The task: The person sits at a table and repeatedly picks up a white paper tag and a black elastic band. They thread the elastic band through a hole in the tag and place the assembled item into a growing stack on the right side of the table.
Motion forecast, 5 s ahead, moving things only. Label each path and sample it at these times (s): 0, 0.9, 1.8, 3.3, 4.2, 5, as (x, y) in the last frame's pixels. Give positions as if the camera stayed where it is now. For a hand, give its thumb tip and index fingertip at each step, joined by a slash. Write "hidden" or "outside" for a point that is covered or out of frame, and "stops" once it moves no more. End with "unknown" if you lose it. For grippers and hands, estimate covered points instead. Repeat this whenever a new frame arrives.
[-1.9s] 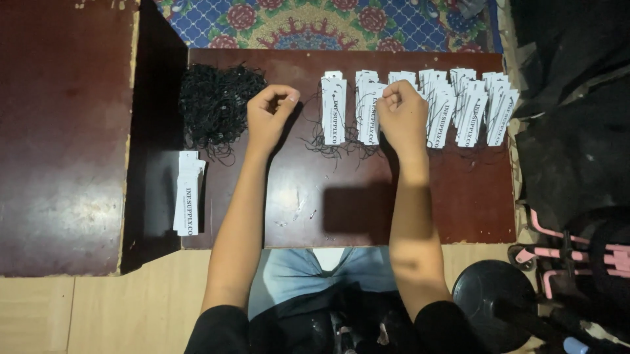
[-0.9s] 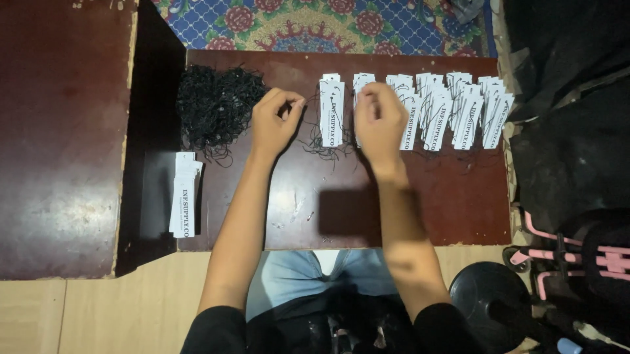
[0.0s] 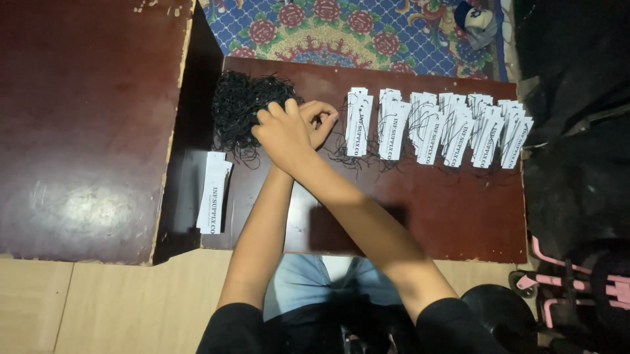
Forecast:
left hand: (314, 112)/(291, 117) (292, 100)/(290, 114) (315, 122)/(320, 116) (311, 98)/(298, 127) (332, 123)/(316, 135) (326, 114)/(329, 117)
right hand: (259, 130)/(260, 133) (265, 128)/(264, 133) (288, 121)/(288, 123) (330, 136)/(335, 152) (327, 123)/(326, 125) (330, 125)/(330, 125)

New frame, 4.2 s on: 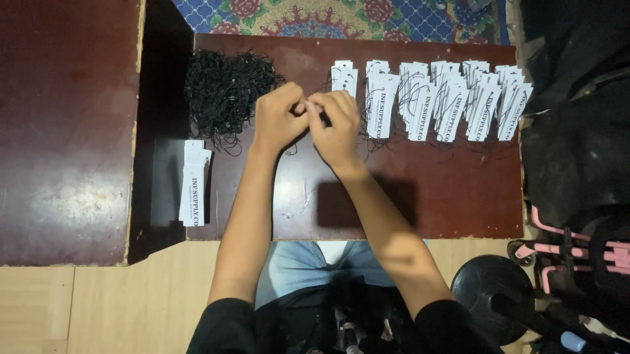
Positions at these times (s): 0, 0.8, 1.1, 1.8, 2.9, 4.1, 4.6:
white paper tag: (195, 189) (195, 189) (195, 189) (190, 194) (193, 170) (332, 110) (323, 113)
black elastic band: (295, 144) (295, 140) (294, 139) (293, 138) (293, 141) (294, 134) (295, 128)
left hand: (314, 100)/(297, 114) (307, 90)/(311, 93) (302, 81)/(307, 86) (307, 87)/(308, 90) (306, 89)/(309, 90) (303, 80)/(306, 80) (290, 78)/(293, 78)
right hand: (308, 100)/(306, 102) (312, 101)/(311, 102) (245, 136)/(244, 136) (210, 169)/(199, 170) (185, 174)/(186, 148) (338, 95)/(349, 83) (324, 104)/(324, 98)

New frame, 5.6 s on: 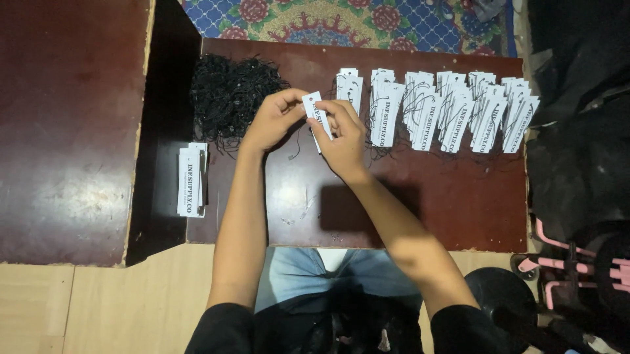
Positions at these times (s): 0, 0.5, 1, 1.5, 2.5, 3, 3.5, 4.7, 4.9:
white paper tag: (318, 120) (319, 123) (322, 123) (319, 127) (303, 114) (302, 107) (283, 101) (309, 121) (309, 121)
black elastic band: (297, 140) (298, 141) (299, 141) (300, 142) (306, 113) (302, 114) (294, 124) (293, 143) (293, 145)
left hand: (309, 105)/(317, 97) (310, 103)/(318, 96) (310, 107)/(311, 86) (315, 113)/(315, 96) (296, 91)/(297, 82) (292, 87)/(292, 79) (281, 79)/(268, 56) (310, 100)/(300, 87) (311, 101)/(301, 88)
right hand: (311, 117)/(316, 104) (315, 118)/(319, 107) (315, 118)/(319, 106) (322, 112)/(324, 105) (335, 132)/(332, 138) (310, 152)/(308, 153) (305, 160)/(303, 164) (326, 119)/(324, 109) (322, 118)/(323, 109)

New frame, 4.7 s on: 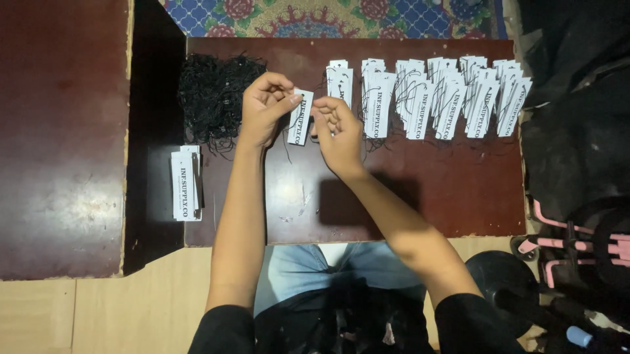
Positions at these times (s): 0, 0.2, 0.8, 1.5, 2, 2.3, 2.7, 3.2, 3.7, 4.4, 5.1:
white paper tag: (300, 117) (301, 118) (325, 114) (505, 187) (511, 188) (525, 192) (532, 192) (504, 186) stops
black elastic band: (285, 141) (286, 142) (302, 146) hidden hidden hidden hidden hidden hidden hidden hidden
left hand: (300, 96)/(289, 83) (301, 96)/(290, 85) (268, 71)/(290, 75) (280, 80)/(291, 85) (287, 80)/(293, 85) (288, 80)/(296, 86) (287, 80)/(295, 85) (286, 77)/(294, 83) (255, 66)/(267, 71) (294, 79)/(296, 101) (277, 76)/(270, 107)
right hand: (318, 114)/(315, 105) (314, 114)/(314, 104) (338, 111)/(336, 100) (520, 181)/(512, 176) (524, 184)/(522, 178) (543, 191)/(543, 189) (545, 188)/(545, 188) (534, 165)/(539, 152) (291, 147)/(294, 142) (302, 109)/(305, 107) (349, 105)/(339, 117)

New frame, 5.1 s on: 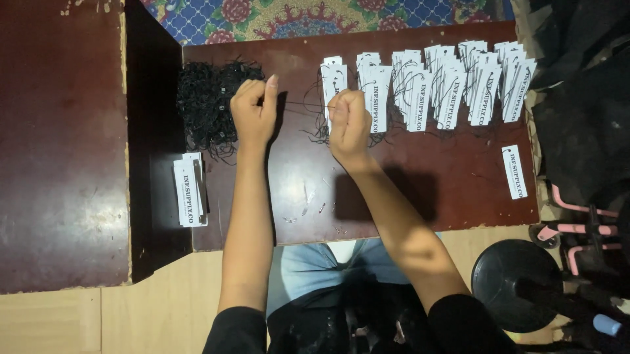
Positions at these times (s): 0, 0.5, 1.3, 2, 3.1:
black elastic band: (305, 104) (303, 111) (344, 145) (336, 135) (314, 116)
left hand: (272, 77)/(268, 108) (256, 74)/(274, 99) (269, 104)/(282, 97) (246, 101)/(254, 78) (300, 116)/(296, 132)
right hand: (345, 100)/(336, 113) (369, 113)/(349, 122) (373, 91)/(364, 95) (351, 116)/(347, 118) (329, 94)/(331, 112)

